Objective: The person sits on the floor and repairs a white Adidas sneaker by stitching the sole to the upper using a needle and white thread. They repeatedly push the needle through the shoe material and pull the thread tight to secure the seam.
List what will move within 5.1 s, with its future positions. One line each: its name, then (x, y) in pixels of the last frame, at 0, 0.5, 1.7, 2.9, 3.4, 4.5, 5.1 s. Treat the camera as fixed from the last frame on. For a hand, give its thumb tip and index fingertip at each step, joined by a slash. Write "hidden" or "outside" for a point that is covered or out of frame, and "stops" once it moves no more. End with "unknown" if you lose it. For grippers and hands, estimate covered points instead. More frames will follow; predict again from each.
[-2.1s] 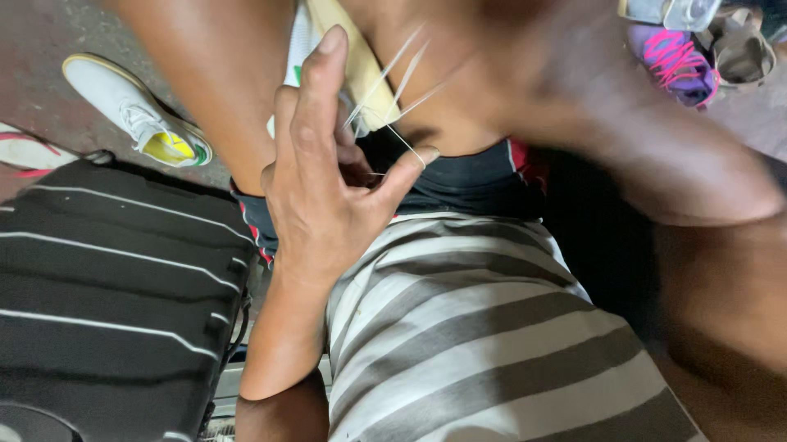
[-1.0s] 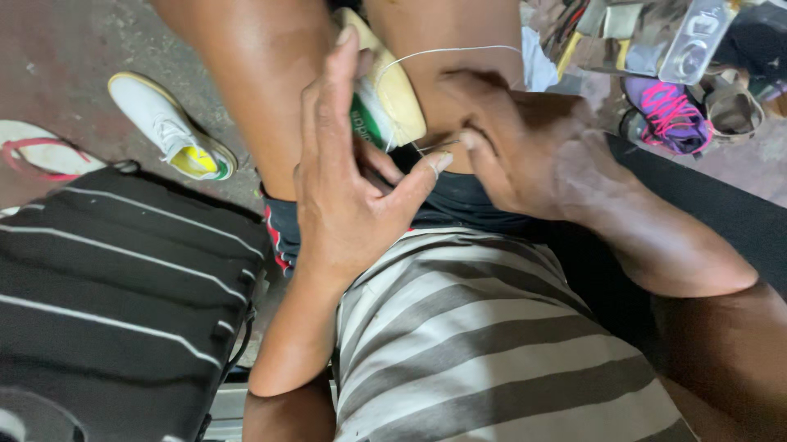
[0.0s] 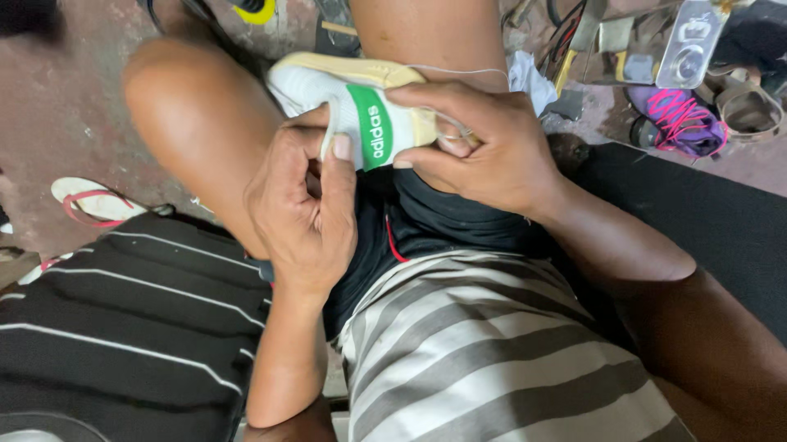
white Adidas sneaker with green heel tab: (350, 104) (347, 52) (330, 78) (316, 72) (310, 72) (339, 63) (363, 69)
wooden-handled stitching awl: (465, 133) (484, 132) (457, 127) (526, 129) (425, 114) (481, 66) hidden
white thread: (455, 70) (483, 75) (241, 134) (441, 129) (248, 133) (279, 123) (480, 62)
left hand: (337, 138)/(339, 144) (339, 132)/(372, 128) (374, 136)/(366, 107) (347, 118)/(341, 103) (373, 150)/(375, 122) (379, 122)/(372, 89) (396, 122)/(403, 107)
right hand: (409, 165)/(407, 95) (418, 141)/(435, 88) (396, 143)/(404, 103) (481, 142)/(486, 141) (365, 101)/(396, 124) (437, 56)/(455, 70) outside

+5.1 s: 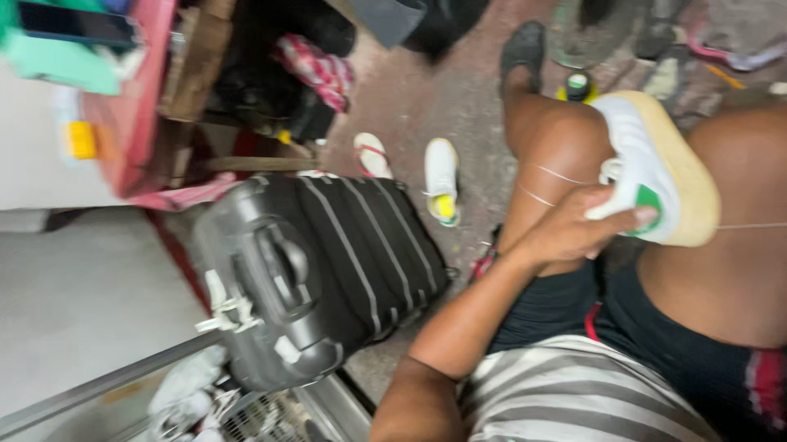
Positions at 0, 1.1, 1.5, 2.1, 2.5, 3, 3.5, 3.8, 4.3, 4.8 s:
white Adidas sneaker with green heel tab: (652, 166) (639, 150) (647, 152) (639, 158) (629, 168) (625, 169) (629, 165) (633, 160) (642, 158) (643, 156)
wooden-handled stitching awl: hidden (724, 264) (730, 265) (684, 217) (697, 222) (715, 229) (734, 235) (765, 238) (757, 241) hidden
white thread: (744, 226) (537, 143) (540, 141) (525, 142) (514, 147) (511, 149) (479, 197) (463, 186) (494, 138) (509, 140)
left hand: (646, 213)/(654, 209) (617, 187)/(629, 185) (625, 187)/(632, 184) (634, 209)/(632, 198) (624, 219)/(621, 215) (628, 218)/(617, 214) (391, 173)/(385, 170) (548, 223)/(546, 191) (583, 180)/(598, 186) (639, 207)/(657, 205)
right hand: (717, 124)/(708, 123) (698, 244)/(695, 223) (707, 245)/(698, 218) (706, 254)/(691, 219) (672, 256)/(666, 226) (632, 245)/(669, 241) (710, 228)/(721, 226) (743, 232)/(748, 229) (726, 233)/(734, 231) (705, 229)/(713, 219)

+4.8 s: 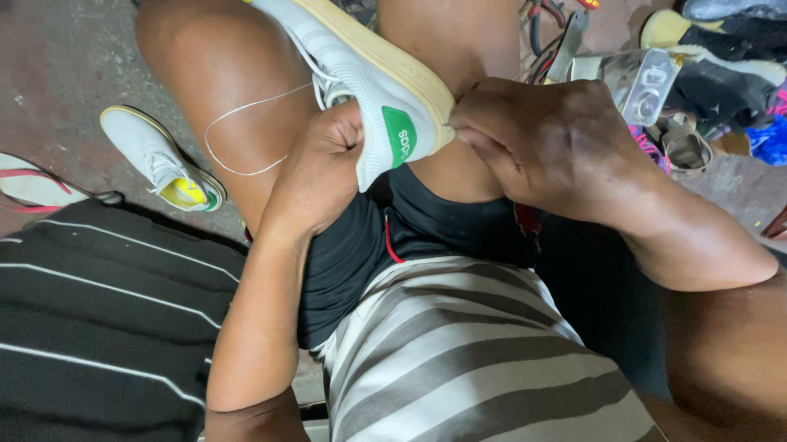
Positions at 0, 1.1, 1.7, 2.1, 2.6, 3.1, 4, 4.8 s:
white Adidas sneaker with green heel tab: (363, 76) (341, 89) (356, 86) (357, 64) (359, 80) (352, 77) (370, 92) (415, 73)
wooden-handled stitching awl: hidden hidden (520, 139) (527, 147) (538, 158) (524, 155) (499, 150) (524, 138)
white thread: (221, 119) (215, 122) (445, 127) (231, 94) (439, 167) (431, 126) (437, 148) (237, 104)
left hand: (398, 132)/(413, 118) (389, 130)/(393, 104) (312, 167)/(301, 138) (387, 138)/(387, 131) (409, 188)/(387, 107) (455, 189)/(381, 73) (325, 173)/(306, 123) (433, 129)/(412, 116)
right hand: (463, 134)/(463, 119) (456, 124)/(507, 102) (468, 145)/(496, 119) (419, 200)/(440, 151) (483, 177)/(491, 168) (549, 79)/(571, 55) (497, 148)/(461, 102) (457, 168)/(477, 82)

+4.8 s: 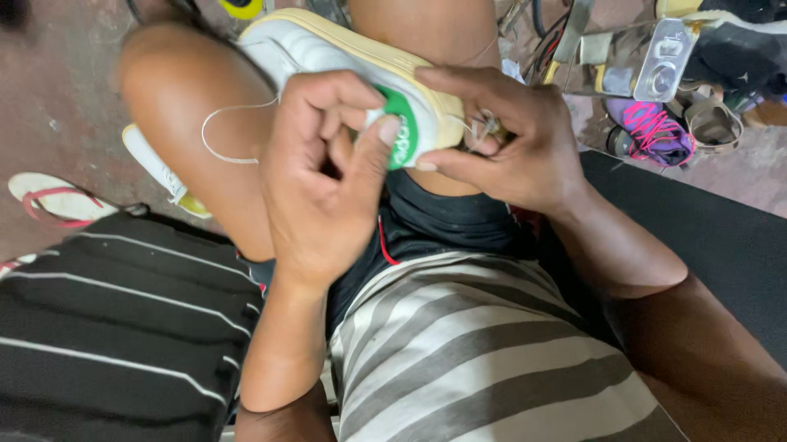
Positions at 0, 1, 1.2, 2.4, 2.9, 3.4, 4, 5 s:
white Adidas sneaker with green heel tab: (363, 74) (330, 98) (347, 88) (333, 84) (323, 79) (283, 82) (312, 93) (343, 98)
wooden-handled stitching awl: (489, 126) (472, 135) (468, 131) (463, 132) hidden hidden (498, 65) (413, 150)
white thread: (211, 120) (268, 183) (266, 177) (242, 188) (235, 179) (245, 198) (235, 188) (264, 171)
left hand: (388, 128)/(363, 118) (166, 205)/(174, 237) (166, 213)/(165, 227) (339, 142)/(320, 171) (348, 161)/(354, 146) (359, 168)/(357, 158) (351, 165)/(351, 154) (373, 161)/(366, 150)
right hand: (428, 162)/(432, 74) (415, 163)/(419, 99) (414, 157)/(420, 98) (406, 178)/(417, 94) (429, 149)/(439, 162) (334, 136)/(366, 134) (509, 26)/(469, 44) (452, 153)/(418, 139)

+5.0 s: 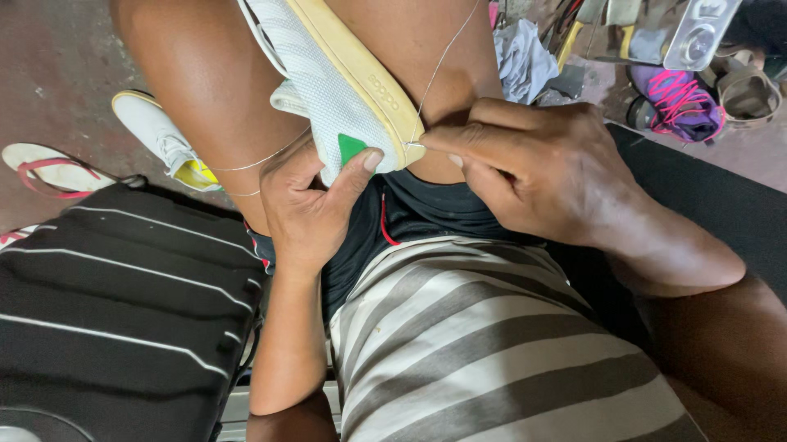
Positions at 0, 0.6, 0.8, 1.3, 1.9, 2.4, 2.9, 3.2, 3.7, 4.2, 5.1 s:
white Adidas sneaker with green heel tab: (342, 80) (316, 87) (317, 87) (316, 101) (333, 95) (343, 89) (353, 85) (358, 97) (354, 87) (316, 97) (324, 70)
wooden-handled stitching awl: (421, 144) (408, 140) (403, 139) (392, 136) (456, 121) (467, 132) (424, 133) (426, 139) (436, 122) (530, 104) (488, 156)
white thread: (252, 163) (218, 178) (215, 177) (185, 181) (237, 166) (219, 188) (219, 173) (224, 167) (215, 178) (423, 133) (413, 163)
left hand: (375, 153)/(367, 139) (363, 163)/(363, 150) (363, 166)/(360, 158) (282, 180)/(289, 176) (309, 201)/(286, 188) (316, 143)/(338, 130) (364, 142)/(383, 130) (361, 141)/(382, 135) (345, 146)/(362, 138) (262, 167)/(262, 144) (318, 190)/(307, 128)
right hand: (465, 148)/(427, 132) (437, 173)/(398, 143) (414, 177)/(389, 147) (408, 145)/(413, 133) (427, 132)/(424, 110) (450, 138)/(450, 125) (442, 146)/(457, 135) (431, 144)/(439, 126) (444, 139)/(474, 116) (471, 119)/(540, 104) (441, 181)/(446, 162)

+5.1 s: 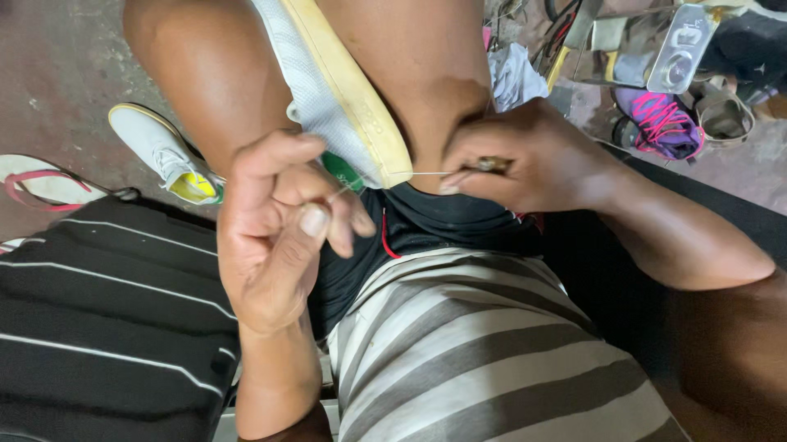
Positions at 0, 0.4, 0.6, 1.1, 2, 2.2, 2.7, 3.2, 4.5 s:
white Adidas sneaker with green heel tab: (334, 86) (308, 97) (305, 100) (300, 90) (348, 89) (363, 90) (348, 108) (367, 85) (349, 96)
wooden-handled stitching awl: (488, 165) (444, 184) hidden hidden (475, 143) (503, 153) (479, 176) (489, 163) (520, 152)
white thread: (418, 173) (385, 194) (403, 140) (406, 198) (226, 200) (483, 150) (272, 207) (257, 200) (255, 203)
left hand: (329, 201)/(318, 141) (429, 194)/(359, 110) (433, 204)/(332, 106) (443, 201)/(327, 89) (360, 173)/(360, 113) (417, 184)/(413, 132) (153, 192)/(138, 257) (407, 163)/(408, 141) (386, 169)/(341, 187)
right hand: (444, 190)/(448, 171) (403, 212)/(409, 180) (457, 73)/(466, 64) (460, 113)/(437, 78) (419, 184)/(417, 114) (441, 177)/(456, 116) (422, 190)/(440, 142) (431, 176)/(449, 124) (480, 205)/(488, 99)

